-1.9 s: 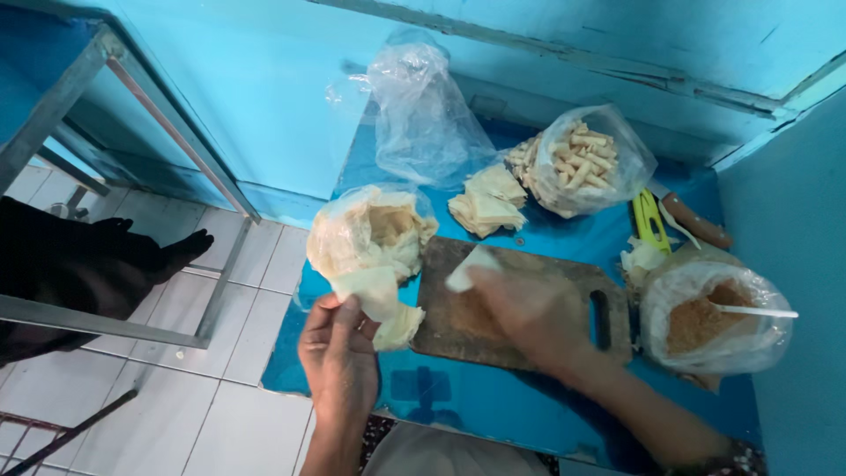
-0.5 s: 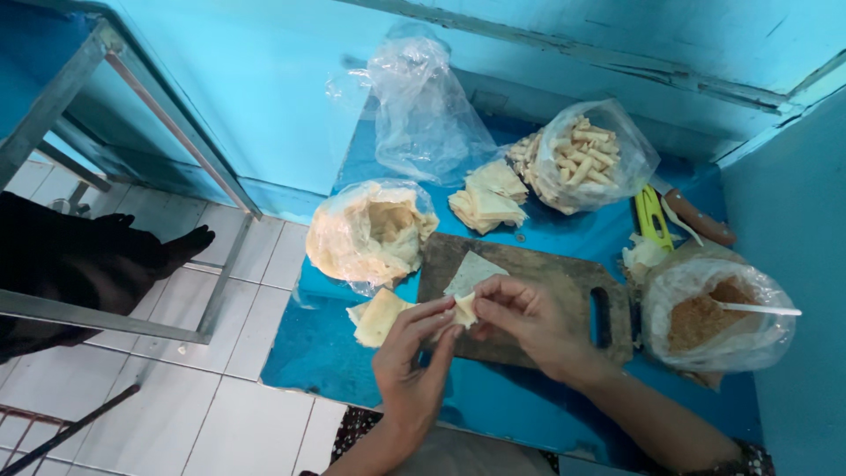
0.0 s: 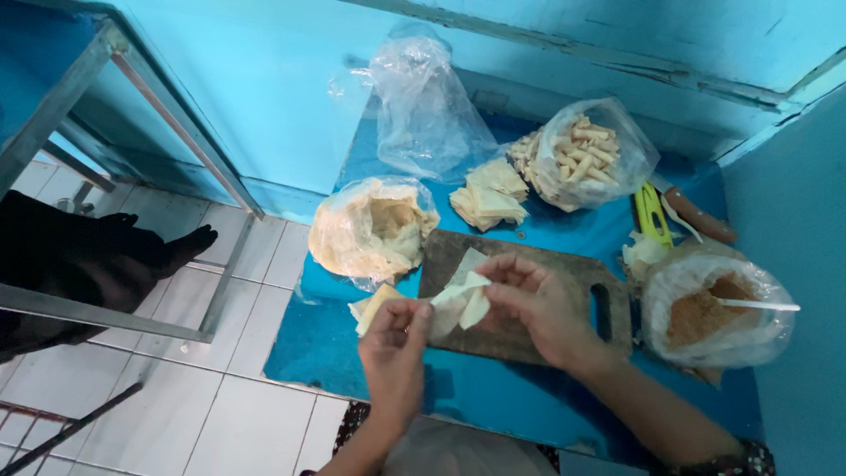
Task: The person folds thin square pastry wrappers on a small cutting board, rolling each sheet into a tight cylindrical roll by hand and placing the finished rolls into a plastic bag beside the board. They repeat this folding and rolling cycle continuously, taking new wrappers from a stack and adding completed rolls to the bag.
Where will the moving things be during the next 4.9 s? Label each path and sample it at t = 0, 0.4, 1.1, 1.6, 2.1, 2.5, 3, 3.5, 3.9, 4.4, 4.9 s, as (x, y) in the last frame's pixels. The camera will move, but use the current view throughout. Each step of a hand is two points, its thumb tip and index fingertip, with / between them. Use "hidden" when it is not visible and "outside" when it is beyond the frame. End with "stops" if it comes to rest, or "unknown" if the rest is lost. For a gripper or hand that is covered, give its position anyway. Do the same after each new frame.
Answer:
thin rounded pastry wrapper: (472, 299) (505, 271) (516, 254) (449, 296) (525, 274) (462, 300) (480, 305) (500, 312) stops
cream pastry wrapper with ragged edge: (446, 315) (402, 304) (394, 314) (394, 316) (397, 317) (397, 317) (447, 321) (492, 333) (482, 350) (478, 323) (478, 324)
left hand: (425, 308)/(426, 306) (376, 302)/(380, 295) (367, 310)/(372, 307) (369, 315)/(372, 311) (371, 316)/(374, 312) (371, 316)/(373, 311) (423, 314)/(423, 306) (470, 338)/(471, 331) (472, 350)/(479, 335) (474, 341)/(476, 319) (466, 343)/(469, 327)
right hand: (490, 293)/(479, 275) (523, 253)/(503, 244) (530, 254)/(544, 243) (476, 320)/(470, 301) (532, 257)/(531, 265) (500, 327)/(488, 309) (503, 312)/(502, 291) (504, 350)/(491, 297) (497, 348)/(493, 312) (504, 338)/(506, 321) (493, 328)/(494, 305)

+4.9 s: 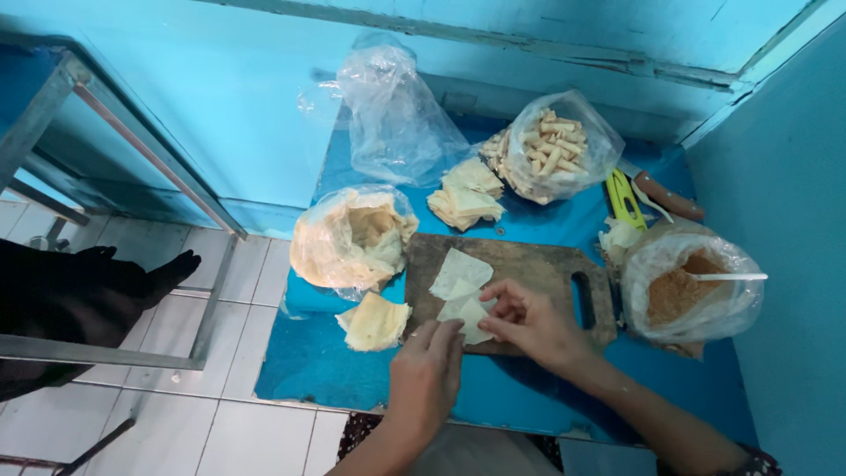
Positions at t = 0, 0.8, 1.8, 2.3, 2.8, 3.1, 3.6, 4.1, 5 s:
small pastry scrap: hidden hidden hidden hidden (430, 224) (470, 290) stops
left hand: (458, 342)/(459, 326) (459, 347)/(458, 326) (455, 314)/(437, 291) (468, 325)/(439, 293) (459, 321)/(452, 295) (455, 332)/(454, 311) (458, 332)/(453, 310) (460, 329)/(455, 311) (468, 323)/(460, 308)
right hand: (483, 324)/(482, 302) (566, 261)/(555, 243) (467, 238)/(416, 225) (401, 225)/(404, 226) (470, 226)/(437, 220) (511, 300)/(480, 292) (489, 318)/(461, 300) (487, 272)/(453, 258) (414, 204)/(375, 210)

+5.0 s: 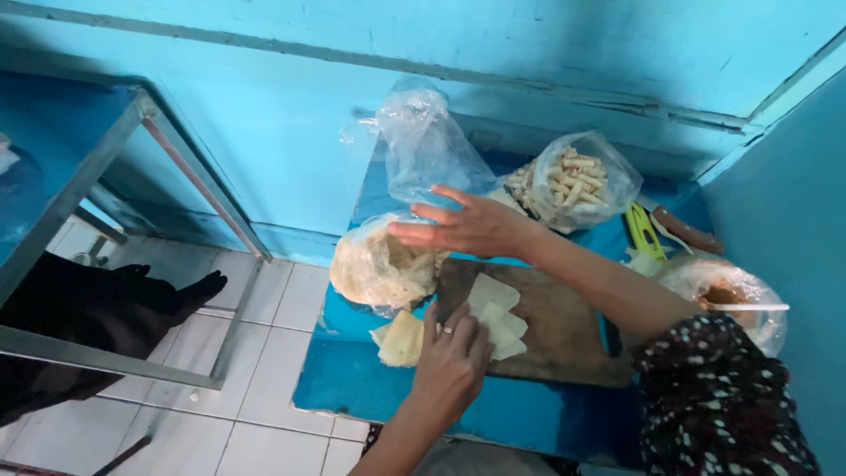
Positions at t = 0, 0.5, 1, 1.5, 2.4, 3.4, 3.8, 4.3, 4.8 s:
left hand: (489, 348)/(482, 332) (490, 347)/(482, 334) (481, 348)/(474, 331) (457, 364)/(452, 355) (452, 365)/(440, 351) (459, 366)/(450, 357) (455, 366)/(448, 359) (449, 369)/(444, 361) (451, 368)/(442, 355)
right hand: (440, 230)/(403, 234) (438, 236)/(430, 231) (473, 225)/(460, 198) (706, 338)/(749, 284) (683, 321)/(711, 290) (486, 378)/(477, 347) (502, 368)/(485, 331) (505, 366)/(508, 315) (503, 360)/(504, 316)

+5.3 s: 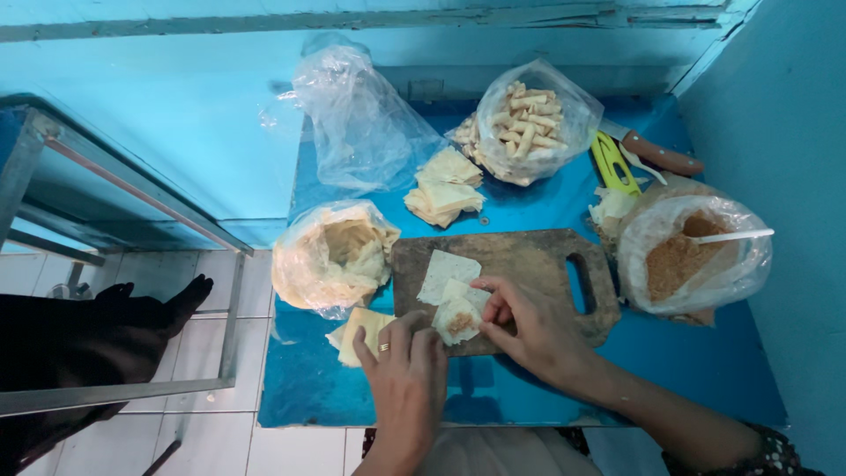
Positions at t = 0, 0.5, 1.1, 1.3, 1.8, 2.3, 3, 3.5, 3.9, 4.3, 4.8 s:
cream pastry wrapper with ragged edge: (457, 321) (458, 321) (462, 322) (461, 319) (462, 317) (459, 309) (460, 306) (458, 309) (463, 305) (468, 294) (468, 299)
left hand: (437, 344)/(434, 337) (438, 341)/(442, 326) (446, 345)/(451, 326) (445, 351)/(451, 328) (450, 350)/(453, 324) (451, 324)/(446, 317) (445, 310)/(445, 305) (445, 327)/(445, 309) (448, 305)/(445, 301) (451, 306)/(450, 300) (456, 299)/(452, 295)
right hand: (481, 328)/(475, 283) (481, 330)/(473, 284) (487, 322)/(479, 286) (483, 325)/(480, 290) (480, 327)/(475, 307) (474, 315)/(472, 281) (477, 312)/(472, 281) (471, 300)/(476, 274) (468, 300)/(474, 280) stops

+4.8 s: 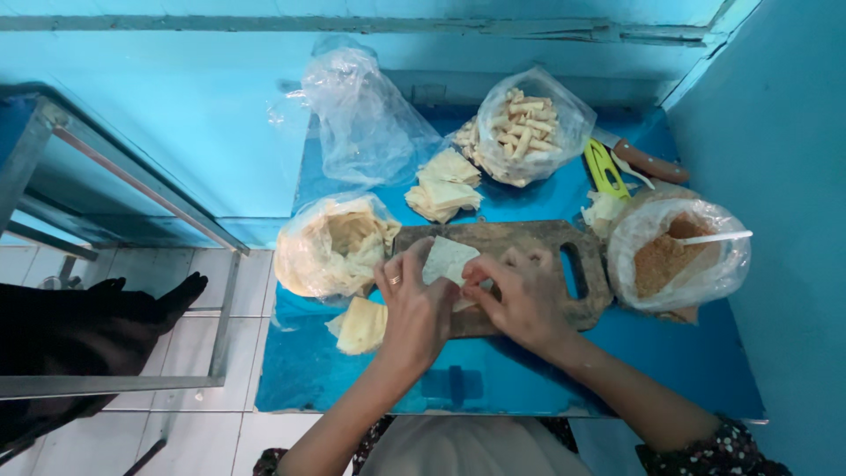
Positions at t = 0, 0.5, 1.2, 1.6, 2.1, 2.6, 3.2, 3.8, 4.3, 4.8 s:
thin rounded pastry wrapper: hidden hidden hidden hidden hidden (470, 289) (470, 289) (470, 289) (472, 291) (474, 306)
cream pastry wrapper with ragged edge: (464, 294) (460, 286) (475, 280) (472, 288) (467, 280) (459, 276) (559, 176) (549, 115) hidden hidden
left hand: (451, 295)/(447, 291) (442, 291)/(447, 264) (462, 323)/(464, 288) (461, 333)/(465, 296) (457, 333)/(459, 298) (459, 332)/(458, 305) (464, 328)/(467, 306) (432, 326)/(440, 293) (460, 310)/(457, 301) (455, 308)/(452, 292)
right hand: (467, 293)/(470, 279) (469, 285)/(464, 266) (479, 282)/(475, 261) (481, 292)/(478, 274) (471, 291)/(471, 263) (467, 282)/(467, 264) (570, 182)/(582, 153) (547, 111)/(558, 75) (666, 248)/(685, 210) (622, 296)/(606, 254)

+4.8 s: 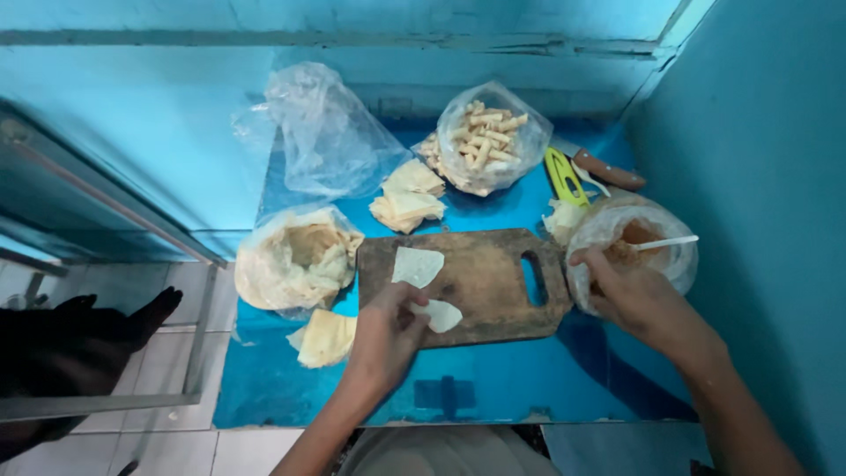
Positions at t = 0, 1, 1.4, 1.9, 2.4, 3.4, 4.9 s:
thin rounded pastry wrapper: (438, 315) (436, 319) (436, 319) (420, 328) (411, 324) (417, 326) (429, 324)
left hand: (425, 317)/(421, 301) (423, 319)/(440, 281) (446, 309)/(444, 291) (423, 334)/(424, 311) (419, 325)/(423, 309) (426, 317)/(429, 303) (440, 338)/(439, 325)
right hand: (590, 301)/(573, 260) (541, 284)/(549, 245) (504, 291)/(508, 252) (466, 313)/(472, 277) (446, 329)/(441, 315) (478, 330)/(473, 287) (475, 303)/(464, 261)

